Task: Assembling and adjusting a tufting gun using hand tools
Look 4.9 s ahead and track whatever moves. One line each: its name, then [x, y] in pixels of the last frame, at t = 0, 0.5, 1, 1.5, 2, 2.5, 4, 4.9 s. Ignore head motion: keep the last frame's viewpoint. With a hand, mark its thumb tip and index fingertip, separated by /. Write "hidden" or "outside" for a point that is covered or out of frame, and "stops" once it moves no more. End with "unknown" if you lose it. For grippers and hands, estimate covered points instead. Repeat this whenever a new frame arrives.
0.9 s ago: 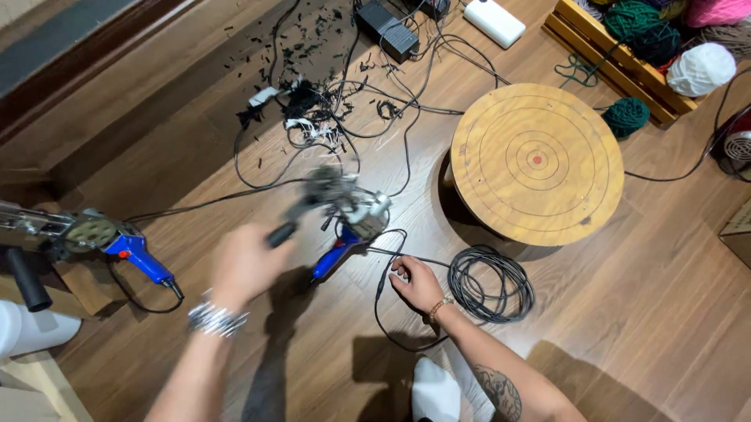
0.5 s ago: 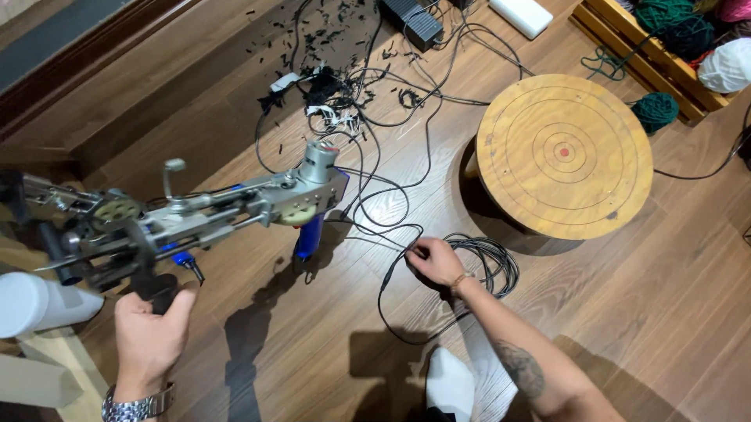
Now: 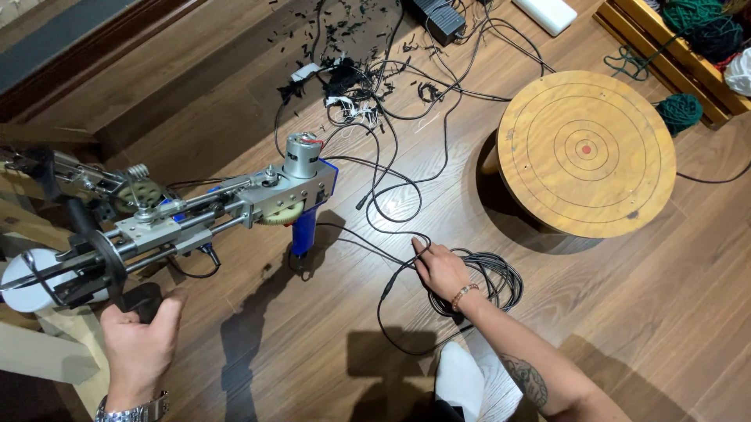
silver tufting gun with blue handle: [214, 215] [218, 221] [213, 228] [194, 220] [211, 193] [223, 138] outside outside
coiled black power cable: [464, 263] [466, 268] [441, 297] [432, 256] stops
left hand: [175, 293]/[158, 320] [183, 297]/[157, 329] [176, 306]/[160, 331] [163, 307]/[140, 337] [188, 267]/[171, 295] [165, 222]/[174, 241] outside/[363, 17] [341, 50]/[342, 60]
right hand: [416, 262]/[414, 239] [415, 269]/[413, 240] [429, 279]/[413, 263] [429, 193]/[418, 199] [403, 55]/[402, 41] [400, 122]/[399, 127] outside outside

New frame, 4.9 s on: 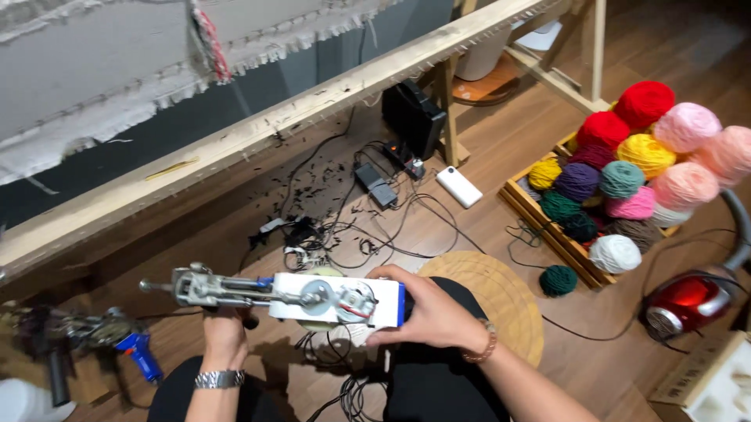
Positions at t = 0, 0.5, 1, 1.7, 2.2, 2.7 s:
silver tufting gun with blue handle: [296, 295] [311, 313] [333, 280] [303, 347] [306, 351] [333, 282]
left hand: [249, 290]/[247, 299] [246, 310]/[252, 309] [257, 304]/[237, 283] [229, 369]/[244, 382] [242, 379]/[238, 373] [259, 308]/[231, 280]
right hand: [370, 345]/[365, 282] [383, 346]/[363, 297] [396, 317]/[386, 286] [376, 364]/[353, 322] [380, 369]/[362, 326] [414, 326]/[402, 289]

